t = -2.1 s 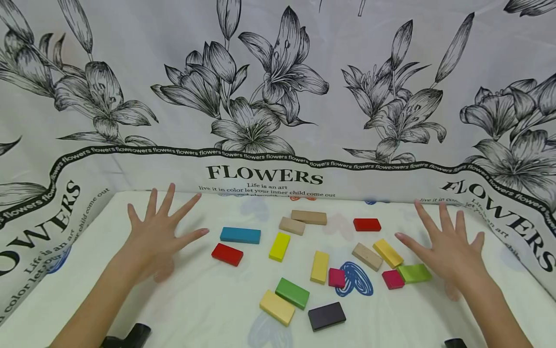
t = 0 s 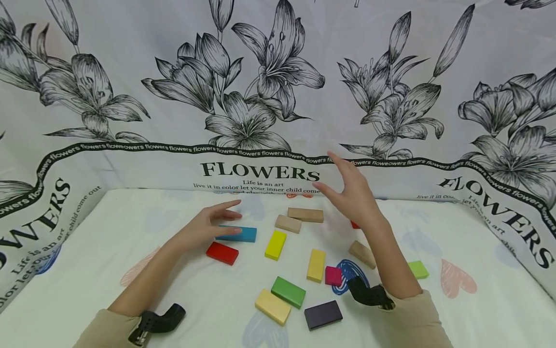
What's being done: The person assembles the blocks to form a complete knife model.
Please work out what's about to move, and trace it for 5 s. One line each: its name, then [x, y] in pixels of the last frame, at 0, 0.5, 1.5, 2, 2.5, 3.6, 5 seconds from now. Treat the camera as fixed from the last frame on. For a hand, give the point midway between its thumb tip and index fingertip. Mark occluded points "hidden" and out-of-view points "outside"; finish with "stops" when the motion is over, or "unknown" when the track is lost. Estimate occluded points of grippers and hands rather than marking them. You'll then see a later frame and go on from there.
long natural wood block: [306, 215] [306, 215] [304, 214] [304, 214] [296, 213] [286, 240] [274, 233]
short natural wood block: [288, 223] [288, 223] [288, 223] [288, 223] [288, 223] [281, 255] [280, 259]
bright yellow block: [275, 245] [275, 245] [275, 245] [275, 245] [275, 245] [272, 277] [269, 288]
green block: [288, 292] [288, 292] [288, 292] [288, 292] [288, 292] [290, 302] [283, 309]
wide pale yellow block: [273, 306] [273, 306] [273, 306] [273, 306] [273, 306] [269, 321] [268, 323]
dark purple block: [323, 315] [323, 315] [323, 315] [323, 315] [321, 316] [318, 319] [313, 321]
left hand: [234, 216] [237, 229] [236, 234] stops
right hand: [316, 168] [310, 174] [297, 211] [297, 214] [289, 212] [280, 243] [267, 234]

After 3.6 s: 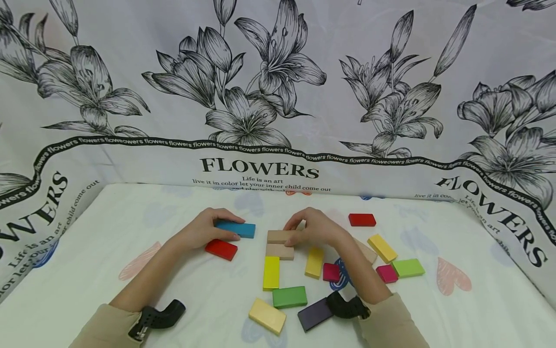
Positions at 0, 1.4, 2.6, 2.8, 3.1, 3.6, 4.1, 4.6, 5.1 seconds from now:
long natural wood block: [285, 237] [273, 229] stops
right hand: [278, 239] [266, 230] [264, 233] [264, 232] [266, 227] [248, 229] [224, 244] [214, 253] [214, 251]

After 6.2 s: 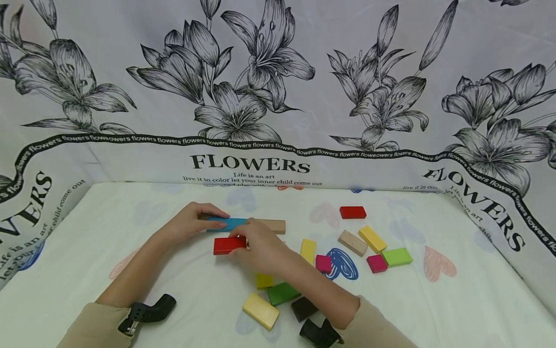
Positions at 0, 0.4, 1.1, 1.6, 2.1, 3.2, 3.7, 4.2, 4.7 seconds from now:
red block: [229, 246] [249, 233] [273, 222] [289, 214] [297, 212] [299, 226] stops
right hand: [223, 249] [242, 236] [266, 224] [284, 217] [290, 215] [294, 227] stops

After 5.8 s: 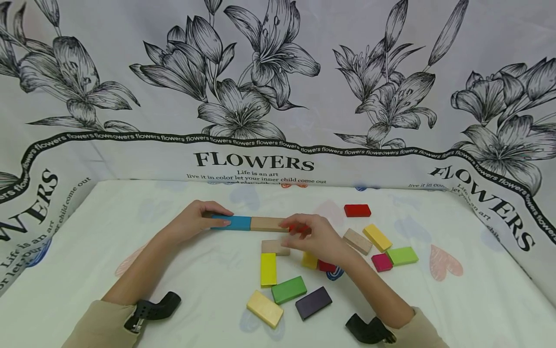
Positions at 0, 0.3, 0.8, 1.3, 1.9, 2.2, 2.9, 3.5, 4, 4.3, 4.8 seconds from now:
short natural wood block: [275, 247] [275, 247] [275, 247] [277, 244] [289, 237] [298, 231] [324, 218] [330, 221] [328, 226] stops
right hand: [275, 236] [270, 246] [268, 251] [269, 248] [281, 237] [291, 232] [317, 218] [322, 221] [320, 226] stops

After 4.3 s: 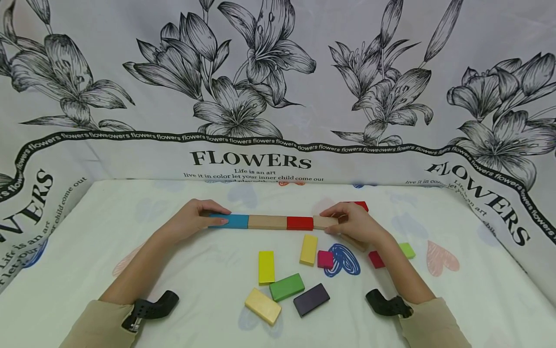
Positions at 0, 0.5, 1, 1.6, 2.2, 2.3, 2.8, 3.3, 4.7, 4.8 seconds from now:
right hand: [318, 224] [318, 225] [318, 226] [318, 226] [317, 225] [317, 226] [315, 220] [289, 226] [257, 270] [258, 271]

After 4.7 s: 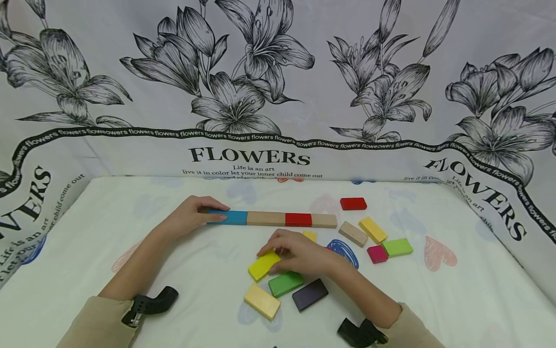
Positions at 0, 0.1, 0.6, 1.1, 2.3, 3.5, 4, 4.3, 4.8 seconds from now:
bright yellow block: [264, 265] [264, 265] [265, 262] [274, 249] [333, 208] [349, 213] [348, 215] stops
right hand: [256, 265] [257, 266] [258, 263] [268, 250] [328, 210] [346, 213] [344, 214] [344, 216] [343, 220]

